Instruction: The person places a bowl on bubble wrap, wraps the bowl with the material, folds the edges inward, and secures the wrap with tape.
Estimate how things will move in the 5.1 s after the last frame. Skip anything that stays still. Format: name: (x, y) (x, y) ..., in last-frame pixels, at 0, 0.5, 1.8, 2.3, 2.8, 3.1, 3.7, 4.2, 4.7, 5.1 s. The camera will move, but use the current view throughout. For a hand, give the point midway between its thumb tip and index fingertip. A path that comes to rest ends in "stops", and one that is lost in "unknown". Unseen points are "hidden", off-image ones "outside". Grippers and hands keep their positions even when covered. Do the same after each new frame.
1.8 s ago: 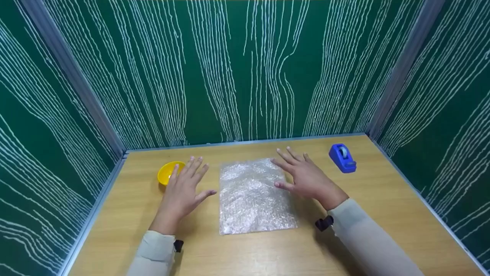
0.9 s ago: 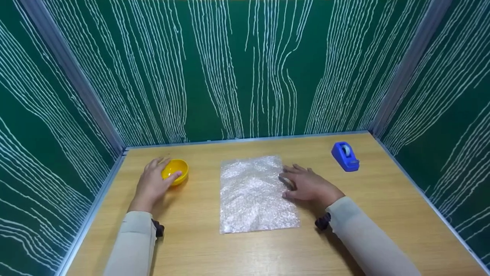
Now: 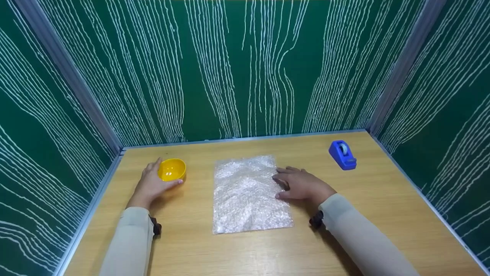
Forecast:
small yellow bowl: (172, 172) (172, 172) (173, 171) (177, 173) (192, 170) (204, 171) (231, 178) (244, 186) (248, 189) (249, 189)
left hand: (181, 167) (180, 168) (182, 170) (188, 172) (202, 170) (215, 170) (242, 177) (254, 183) (258, 186) (258, 186)

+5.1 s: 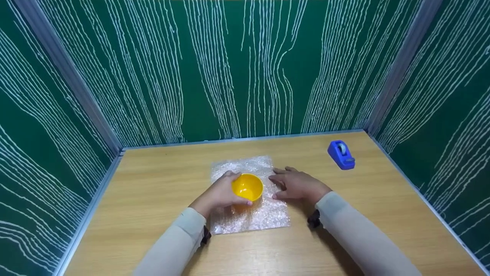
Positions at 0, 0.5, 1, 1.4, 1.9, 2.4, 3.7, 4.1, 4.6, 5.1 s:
right hand: (280, 187) (283, 185) (291, 198) (293, 212) (296, 217) (295, 215) (275, 188) (266, 182) (263, 181) (260, 182)

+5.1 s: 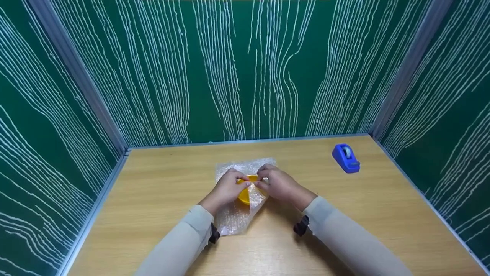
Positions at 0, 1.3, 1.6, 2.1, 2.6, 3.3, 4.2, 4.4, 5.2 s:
right hand: (265, 184) (285, 164) (290, 164) (290, 168) (290, 160) (286, 152) (271, 165) (268, 173) (262, 196)

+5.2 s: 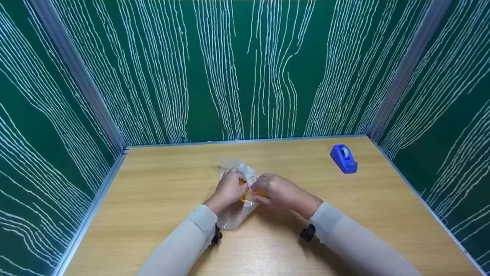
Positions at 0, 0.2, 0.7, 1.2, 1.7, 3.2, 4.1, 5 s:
left hand: (258, 185) (258, 185) (248, 174) (226, 161) (226, 161) (234, 161) (253, 171) (266, 187)

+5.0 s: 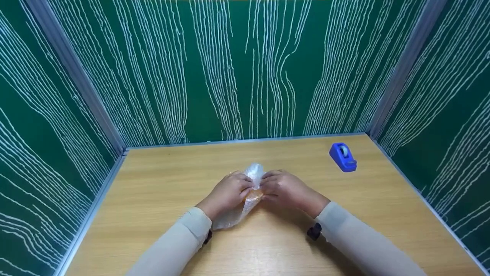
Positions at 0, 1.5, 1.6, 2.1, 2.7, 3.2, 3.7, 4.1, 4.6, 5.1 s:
clear bubble wrap sheet: (248, 193) (243, 195) (243, 195) (244, 194) (245, 191) (247, 190) (249, 187) (250, 185) stops
left hand: (265, 186) (239, 210) (237, 214) (235, 223) (236, 213) (240, 204) (249, 194) (250, 186) (256, 180) (260, 177)

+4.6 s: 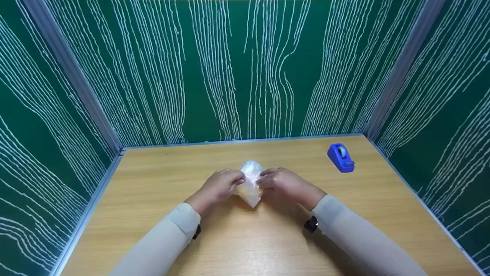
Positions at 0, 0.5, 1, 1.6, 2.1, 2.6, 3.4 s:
left hand: (254, 181) (258, 177) (261, 179) (262, 180) (262, 191) stops
right hand: (272, 186) (270, 188) (270, 189) (270, 189) (268, 189) (298, 157) (357, 147)

